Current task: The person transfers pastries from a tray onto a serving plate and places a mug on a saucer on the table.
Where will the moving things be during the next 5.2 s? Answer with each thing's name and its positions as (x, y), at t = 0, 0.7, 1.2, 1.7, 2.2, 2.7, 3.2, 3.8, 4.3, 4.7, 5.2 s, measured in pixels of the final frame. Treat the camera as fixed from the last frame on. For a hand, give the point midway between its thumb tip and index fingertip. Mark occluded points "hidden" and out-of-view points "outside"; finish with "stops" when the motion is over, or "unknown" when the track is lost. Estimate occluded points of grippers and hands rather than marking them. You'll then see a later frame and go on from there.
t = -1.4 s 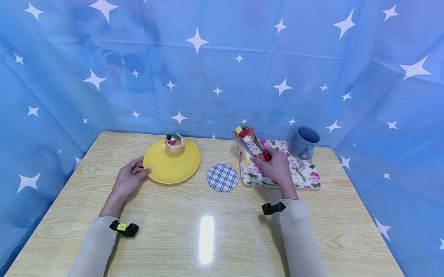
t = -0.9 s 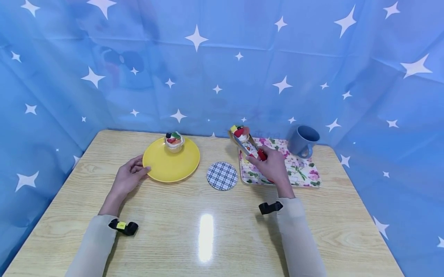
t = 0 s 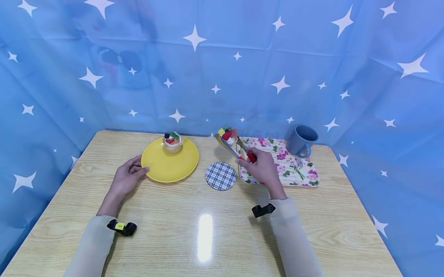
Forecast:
metal tongs with red handle: (239, 150) (231, 153) (224, 156) (218, 159) (212, 162) (204, 163) (196, 164) (187, 164) (179, 164) (174, 163) (172, 162)
round strawberry cream cupcake: (229, 138) (221, 140) (213, 144) (206, 147) (199, 150) (192, 152) (183, 154) (175, 155) (167, 155) (163, 155) (161, 154)
right hand: (246, 158) (239, 162) (231, 163) (225, 169) (219, 170) (213, 170) (206, 172) (196, 173) (189, 174) (185, 173) (183, 173)

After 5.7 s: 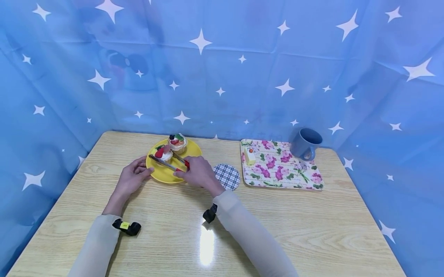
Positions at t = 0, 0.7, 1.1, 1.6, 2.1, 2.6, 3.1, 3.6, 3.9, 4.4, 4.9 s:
metal tongs with red handle: (174, 163) (174, 164) (175, 164) (177, 163) (182, 163) (187, 164) (193, 163) (200, 162) (206, 162) (214, 161) (222, 161)
right hand: (185, 174) (186, 175) (188, 174) (190, 174) (193, 174) (197, 175) (202, 173) (210, 171) (215, 171) (223, 170) (232, 171)

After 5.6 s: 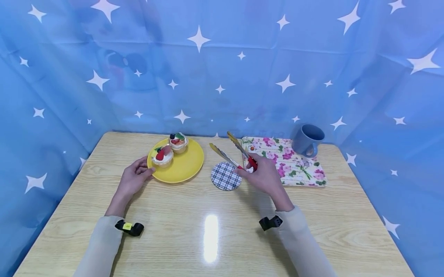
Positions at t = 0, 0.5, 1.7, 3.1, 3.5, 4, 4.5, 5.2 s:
metal tongs with red handle: (237, 158) (244, 157) (258, 159) (263, 163) stops
right hand: (246, 168) (253, 165) (268, 165) (272, 168) stops

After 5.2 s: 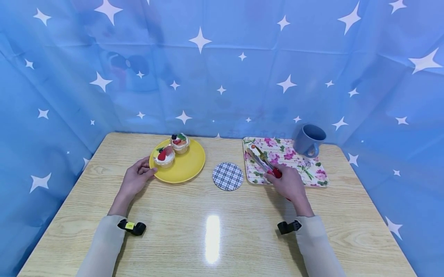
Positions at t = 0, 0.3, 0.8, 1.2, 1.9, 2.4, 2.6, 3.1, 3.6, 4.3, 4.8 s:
metal tongs with red handle: (264, 164) (263, 162) (259, 163) (253, 163) (243, 163) (234, 163) (231, 164) (223, 165) (216, 165) (207, 166) (201, 168)
rectangular yellow and white cake slice: (255, 152) (253, 151) (249, 151) (241, 151) (231, 152) (222, 152) (219, 152) (210, 153) (202, 154) (193, 156) (187, 159)
right hand: (275, 171) (273, 170) (268, 171) (261, 171) (252, 172) (244, 175) (241, 175) (232, 175) (226, 177) (217, 177) (214, 180)

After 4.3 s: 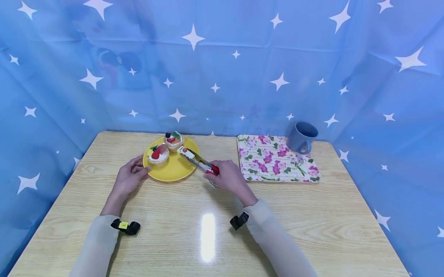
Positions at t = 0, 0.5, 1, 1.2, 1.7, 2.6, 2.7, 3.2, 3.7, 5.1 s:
metal tongs with red handle: (201, 164) (195, 166) (196, 167) (196, 167) (199, 168) (203, 169) (204, 169) (211, 170) (220, 170) (241, 165)
right hand: (212, 175) (209, 178) (209, 179) (208, 179) (210, 180) (214, 180) (214, 179) (221, 178) (228, 179) (251, 177)

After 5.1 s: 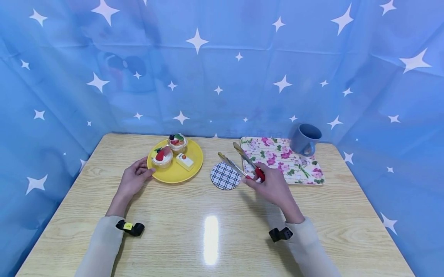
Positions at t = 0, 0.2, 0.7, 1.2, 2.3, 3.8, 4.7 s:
metal tongs with red handle: (244, 166) (247, 165) (254, 165) (265, 167) (284, 174) (298, 187) (299, 189)
right hand: (254, 178) (257, 177) (264, 174) (274, 174) (293, 180) (305, 194) (306, 193)

